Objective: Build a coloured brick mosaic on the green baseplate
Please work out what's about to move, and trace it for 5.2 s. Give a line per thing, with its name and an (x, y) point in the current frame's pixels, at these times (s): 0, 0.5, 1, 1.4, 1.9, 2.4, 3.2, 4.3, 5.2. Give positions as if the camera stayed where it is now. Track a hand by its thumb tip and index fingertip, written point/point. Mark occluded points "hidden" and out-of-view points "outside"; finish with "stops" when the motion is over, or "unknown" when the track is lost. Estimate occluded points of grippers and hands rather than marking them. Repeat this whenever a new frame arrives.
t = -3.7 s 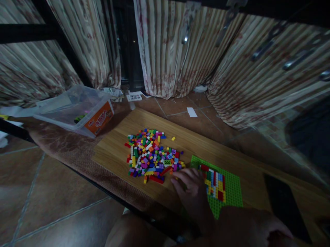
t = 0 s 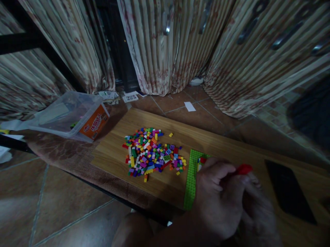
long red brick: (243, 169) (254, 183) (215, 154) (230, 168) (228, 166) (214, 167) (190, 171) hidden (170, 174)
lime green square brick: (167, 158) (167, 158) (167, 158) (167, 158) (167, 158) (167, 158) (167, 158) (166, 159) (194, 153)
left hand: (245, 176)/(254, 179) (259, 195)/(250, 169) (222, 159)/(217, 151) (230, 171)/(234, 173) (220, 161)/(216, 160) (209, 154)/(201, 151) (289, 223)/(301, 225) (280, 223)/(280, 208) (293, 242)/(297, 225)
right hand: (238, 175)/(233, 172) (184, 176)/(178, 166) (222, 165)/(220, 158) (221, 183)/(223, 160) (222, 175)/(227, 157) (211, 172)/(212, 158) (189, 179)/(193, 161) (164, 162)/(165, 156) (195, 154)/(196, 151)

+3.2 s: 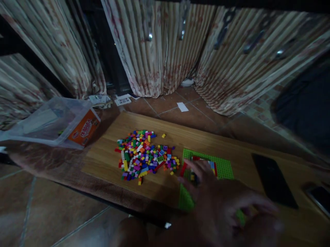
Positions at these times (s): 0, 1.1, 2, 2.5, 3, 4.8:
long red brick: (183, 170) hidden (164, 175) stops
lime green square brick: (160, 159) (159, 160) (186, 152) (220, 155) (217, 156) (215, 153)
left hand: (267, 210)/(277, 210) (261, 210)/(261, 197) (272, 226)/(276, 211) outside/(301, 239) outside/(292, 227) outside/(290, 228)
right hand: (182, 178)/(185, 160) (158, 163)/(158, 157) (186, 153)/(187, 151) (223, 152)/(221, 152) (222, 152)/(218, 153) (213, 155)/(214, 151)

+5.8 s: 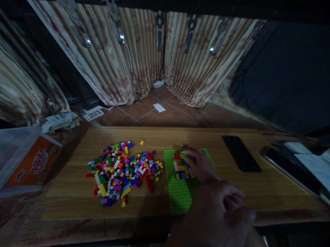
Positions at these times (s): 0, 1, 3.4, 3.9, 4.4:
small purple brick: hidden hidden hidden (115, 181) (193, 147)
right hand: (186, 157)/(180, 154) (186, 156)/(180, 151) (123, 190)/(123, 183) (115, 185)/(115, 182) (191, 148)/(192, 143)

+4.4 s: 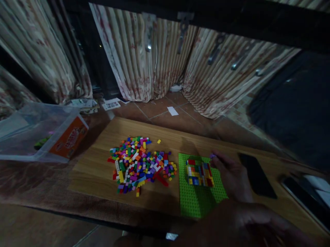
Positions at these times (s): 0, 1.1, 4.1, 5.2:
small purple brick: (212, 156) (203, 162) stops
right hand: (211, 156)/(211, 152) (205, 160)/(201, 161) (210, 162)/(208, 155) (145, 164)/(147, 153)

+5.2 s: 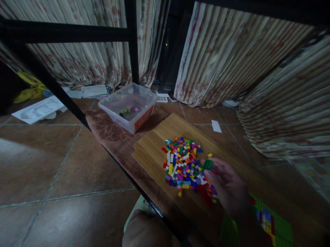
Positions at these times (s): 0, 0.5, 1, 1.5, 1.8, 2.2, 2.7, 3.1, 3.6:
dark green brick: (208, 165) outside (295, 220) (279, 215) (271, 212) (285, 214) (271, 208) stops
right hand: (206, 171)/(207, 161) outside (298, 225)/(293, 214) (279, 219)/(275, 209) (270, 215)/(270, 207) (293, 220)/(280, 210) (281, 210)/(267, 205) (277, 210)/(263, 204) (286, 214)/(265, 204)

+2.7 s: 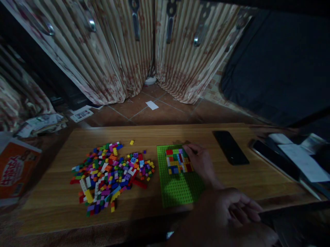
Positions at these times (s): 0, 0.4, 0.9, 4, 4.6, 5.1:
long red brick: (140, 184) (140, 184) (140, 184) (192, 161) (188, 161) (188, 160)
left hand: outside/(270, 219) (279, 241)/(263, 212) (269, 229)/(255, 209) outside/(304, 235) outside/(295, 232) (200, 187)/(197, 177)
right hand: (186, 147)/(183, 148) (185, 148)/(181, 149) (188, 147)/(182, 148) (190, 150)/(188, 158) (185, 151)/(182, 150) (183, 150)/(181, 149)

